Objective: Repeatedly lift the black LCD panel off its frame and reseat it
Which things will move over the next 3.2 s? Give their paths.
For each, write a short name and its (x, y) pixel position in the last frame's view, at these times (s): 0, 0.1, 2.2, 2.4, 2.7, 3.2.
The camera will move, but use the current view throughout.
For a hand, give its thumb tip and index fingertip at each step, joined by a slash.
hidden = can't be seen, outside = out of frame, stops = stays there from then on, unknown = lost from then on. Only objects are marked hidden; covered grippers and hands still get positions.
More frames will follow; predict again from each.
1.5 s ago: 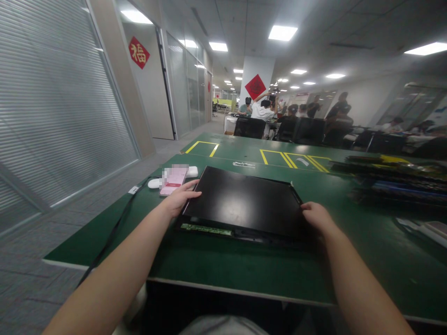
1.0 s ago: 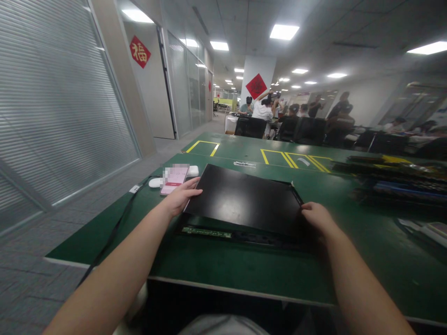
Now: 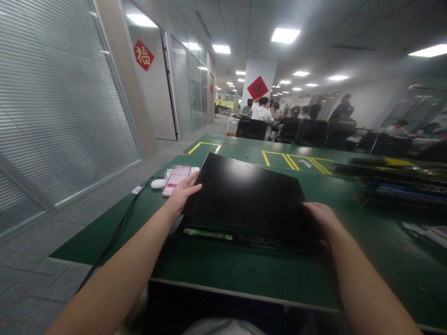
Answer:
left hand: (203, 186)/(202, 171) (201, 184)/(201, 170) (194, 199)/(206, 194) stops

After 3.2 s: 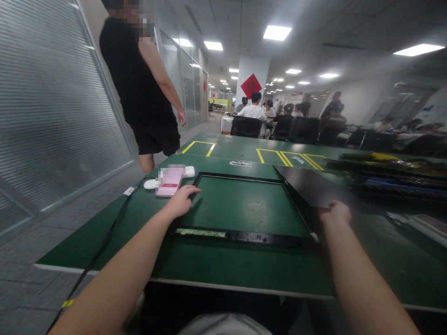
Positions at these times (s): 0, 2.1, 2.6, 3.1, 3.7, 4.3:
black LCD panel: hidden (302, 178) (282, 182) (258, 184) (237, 188) (238, 189)
left hand: (187, 201)/(201, 192) (194, 197)/(201, 191) (192, 180)/(197, 180) (192, 183)/(196, 178) (184, 180)/(189, 171) (190, 183)/(194, 175)

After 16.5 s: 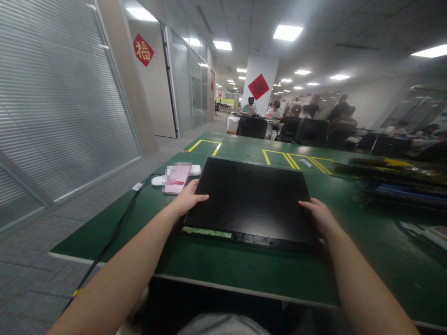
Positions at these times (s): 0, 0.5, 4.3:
left hand: (211, 197)/(205, 183) (210, 197)/(205, 183) (210, 202)/(205, 194)

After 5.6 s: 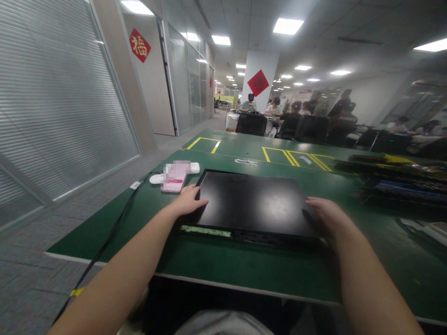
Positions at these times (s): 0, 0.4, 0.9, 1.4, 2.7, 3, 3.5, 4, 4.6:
black LCD panel: (253, 201) (250, 201) (251, 202) (248, 203) (247, 203) (245, 202) (245, 203) (244, 199) (242, 199)
left hand: (208, 200)/(203, 192) (207, 201)/(202, 192) (206, 200)/(200, 190) (206, 200)/(200, 191) (204, 198)/(201, 186) (194, 193)/(199, 184) (193, 191)/(200, 187) (194, 187)/(198, 179) (199, 189)/(197, 179)

